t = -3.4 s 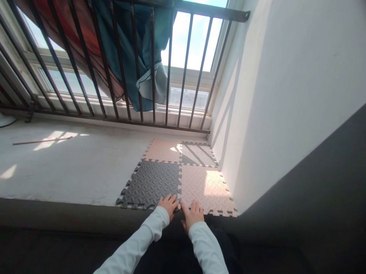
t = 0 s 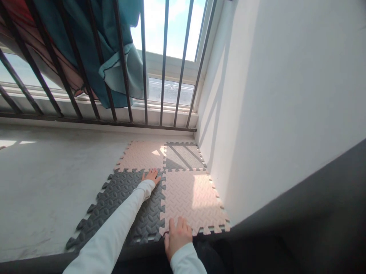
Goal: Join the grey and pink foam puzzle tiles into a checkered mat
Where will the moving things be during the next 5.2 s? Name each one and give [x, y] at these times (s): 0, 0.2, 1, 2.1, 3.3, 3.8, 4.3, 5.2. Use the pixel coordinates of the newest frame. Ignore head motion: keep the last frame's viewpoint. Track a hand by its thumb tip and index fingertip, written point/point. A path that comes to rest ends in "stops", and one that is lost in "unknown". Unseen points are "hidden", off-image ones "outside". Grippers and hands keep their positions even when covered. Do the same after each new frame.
left hand: [159, 176]/[158, 171] [159, 173]/[159, 170] [164, 206]/[164, 191] [157, 233]/[160, 213] [153, 215]/[157, 204] [151, 209]/[156, 199] [153, 230]/[159, 211] [167, 179]/[168, 174]
right hand: [166, 235]/[171, 219] [166, 235]/[171, 219] [166, 233]/[170, 216] [165, 241]/[170, 219] [165, 240]/[170, 218] [165, 240]/[170, 218] [162, 233]/[164, 221] [158, 218]/[159, 214]

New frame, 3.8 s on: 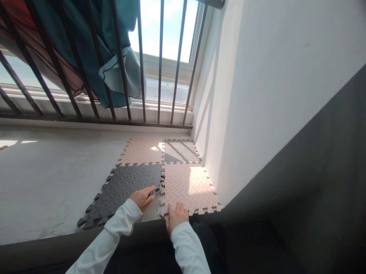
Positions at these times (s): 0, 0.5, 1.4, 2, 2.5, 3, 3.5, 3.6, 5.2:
dark grey foam puzzle tile: [127, 190] [128, 192] [130, 191] [129, 190] [129, 190] [129, 191] [128, 189] [129, 191] [126, 177]
left hand: [153, 195]/[156, 188] [154, 213]/[159, 199] [166, 172]/[166, 168] [166, 172]/[166, 169] [165, 171]/[166, 168] [165, 171]/[165, 168] [159, 186]/[159, 174] [145, 215]/[151, 189] [127, 197]/[137, 182]
right hand: [165, 221]/[169, 204] [163, 215]/[164, 206] [159, 203]/[160, 201] [155, 205]/[157, 203] [153, 207]/[155, 205] [153, 207]/[156, 204] [160, 196]/[160, 196] [162, 196]/[162, 193] [164, 166]/[164, 162]

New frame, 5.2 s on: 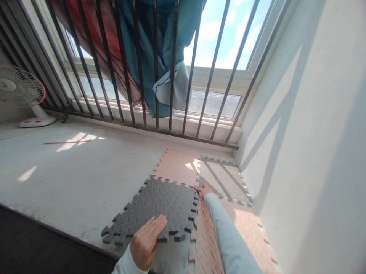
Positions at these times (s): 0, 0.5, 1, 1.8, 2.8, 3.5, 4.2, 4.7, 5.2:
dark grey foam puzzle tile: [157, 207] [102, 209] [45, 211] hidden [100, 209] [100, 209] [100, 209] [100, 209] hidden
pink foam puzzle tile: [178, 167] [178, 167] [178, 167] [178, 167] [176, 168] [176, 166] [130, 178] [79, 192] [87, 198]
right hand: [198, 192]/[197, 186] [197, 192]/[194, 188] [210, 211]/[206, 195] outside/[200, 254] [206, 214]/[211, 199] [200, 205]/[206, 192] [202, 207]/[206, 193] [210, 226]/[213, 210] [214, 269]/[213, 251]

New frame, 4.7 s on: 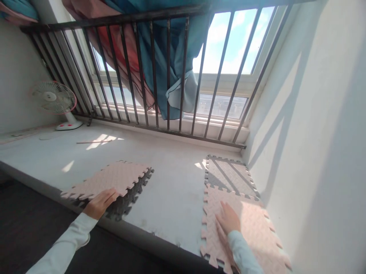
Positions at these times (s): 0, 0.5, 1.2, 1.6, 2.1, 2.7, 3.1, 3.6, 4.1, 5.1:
pink foam puzzle tile: [110, 180] [111, 189] [112, 188] [112, 188] [111, 190] [129, 186] stops
pink foam puzzle tile: [240, 227] [240, 227] [240, 227] [240, 227] [240, 227] [238, 230] [236, 230] [237, 232] [240, 236] [240, 238]
left hand: [112, 198]/[122, 193] [115, 211]/[124, 209] [113, 211]/[125, 209] [122, 214]/[130, 206] [135, 209]/[140, 206] [212, 207]/[212, 196] [219, 202]/[216, 192] [215, 193]/[215, 189] [215, 191]/[217, 189] [232, 199]/[232, 191]
right hand: [219, 215]/[221, 202] [223, 248]/[222, 235] [223, 267]/[221, 248] [223, 268]/[220, 249] outside/[217, 246] [212, 264]/[213, 250] [217, 251]/[215, 252] [218, 245]/[213, 240] [224, 251]/[217, 255] [223, 255]/[216, 250]

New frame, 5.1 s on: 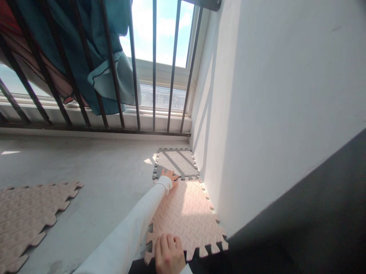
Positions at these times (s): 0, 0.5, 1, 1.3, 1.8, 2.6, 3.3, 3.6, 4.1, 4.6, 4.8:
pink foam puzzle tile: [184, 215] [184, 217] [184, 219] [184, 219] [180, 226] [177, 214] [35, 199] [29, 217] [22, 218] [14, 221] [3, 226]
left hand: [178, 183]/[179, 177] [186, 186]/[184, 179] [186, 184]/[185, 179] [185, 183]/[185, 179] [183, 201]/[186, 194] [170, 252]/[175, 236] outside outside [19, 266]/[41, 258] [32, 259]/[42, 255] [100, 223]/[106, 219]
right hand: [163, 242]/[157, 241] [165, 246]/[164, 240] [166, 253]/[165, 243] [169, 257]/[165, 243] [169, 265]/[161, 256] [215, 259]/[215, 242] [199, 247]/[203, 231] [195, 243]/[198, 228] [195, 242]/[198, 227] [196, 244]/[197, 230] [193, 245]/[193, 231]

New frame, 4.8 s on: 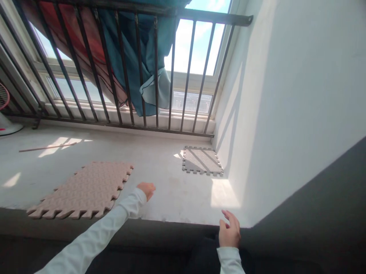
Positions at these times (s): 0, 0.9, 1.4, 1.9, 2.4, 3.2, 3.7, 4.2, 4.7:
grey foam puzzle tile: [202, 161] [203, 159] [207, 192] [203, 198] [203, 197] [123, 162] [86, 188] [91, 187] [86, 186]
left hand: [151, 193]/[154, 192] [191, 169]/[187, 164] [183, 203]/[181, 200] [195, 229]/[197, 214] [203, 218]/[204, 212] [104, 178]/[112, 170] [54, 211]/[75, 200] [62, 210]/[79, 200] [108, 208]/[115, 203]
right hand: [223, 219]/[222, 211] [215, 216]/[214, 208] [215, 223]/[216, 206] [212, 230]/[204, 219] [210, 225]/[205, 212] [221, 222]/[226, 211] [216, 219]/[219, 209] stops

